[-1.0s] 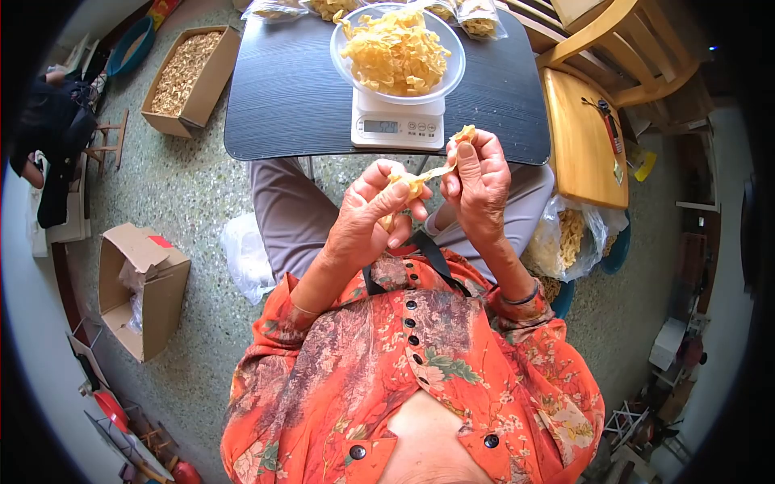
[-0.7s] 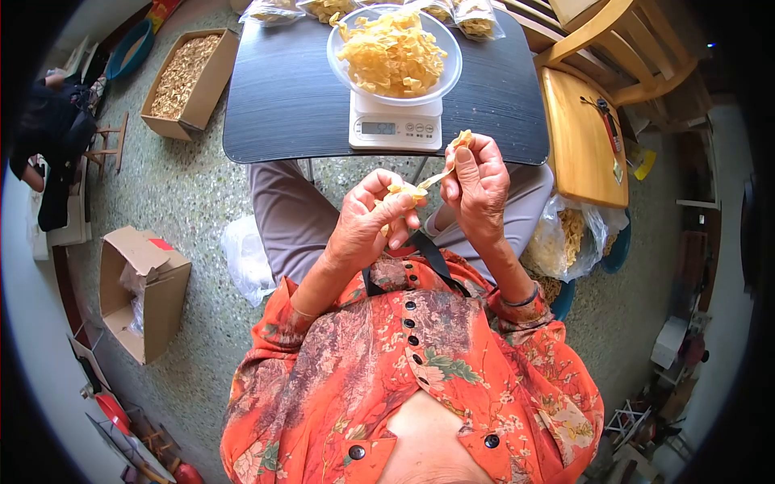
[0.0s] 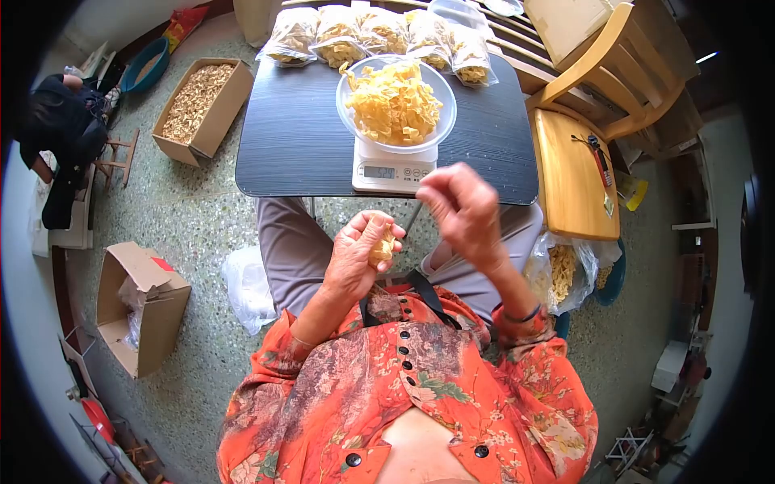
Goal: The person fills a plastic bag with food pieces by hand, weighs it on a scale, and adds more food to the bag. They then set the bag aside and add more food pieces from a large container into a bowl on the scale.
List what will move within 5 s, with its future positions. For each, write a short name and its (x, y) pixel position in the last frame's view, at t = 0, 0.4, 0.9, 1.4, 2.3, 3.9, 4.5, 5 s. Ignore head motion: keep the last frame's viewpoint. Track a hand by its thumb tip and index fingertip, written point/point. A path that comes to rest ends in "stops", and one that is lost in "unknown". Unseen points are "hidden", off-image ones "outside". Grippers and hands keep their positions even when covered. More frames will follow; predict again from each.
clump of yellow dried food strips: (383, 249) (379, 259) (373, 259) (361, 238) (336, 190) (495, 189) (527, 257) hidden
yellow dried food strip: hidden hidden hidden hidden (417, 52) (535, 185) (576, 265) hidden
right hand: (424, 192)/(433, 183) (425, 91)/(427, 85) (377, 104)/(394, 81) (385, 95)/(397, 88) (432, 46)/(433, 48) (540, 191)/(531, 189) (584, 267)/(584, 267) (570, 285)/(567, 285)

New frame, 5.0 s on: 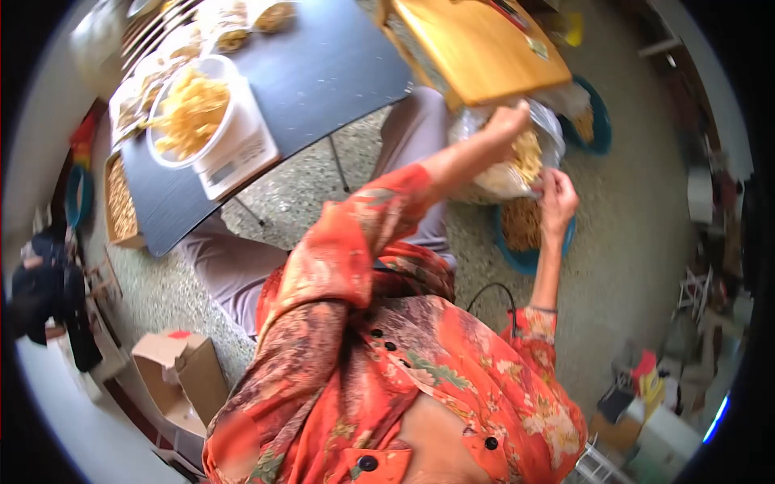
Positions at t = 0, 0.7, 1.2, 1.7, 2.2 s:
left hand: (531, 118)/(526, 120) (214, 270)/(220, 272) (238, 330)/(247, 331) (268, 295)/(262, 295) (264, 297)/(259, 300)
right hand: (551, 173)/(548, 172) (432, 158)/(444, 175) (270, 282)/(276, 281) (235, 342)/(239, 337) (228, 336)/(235, 335)

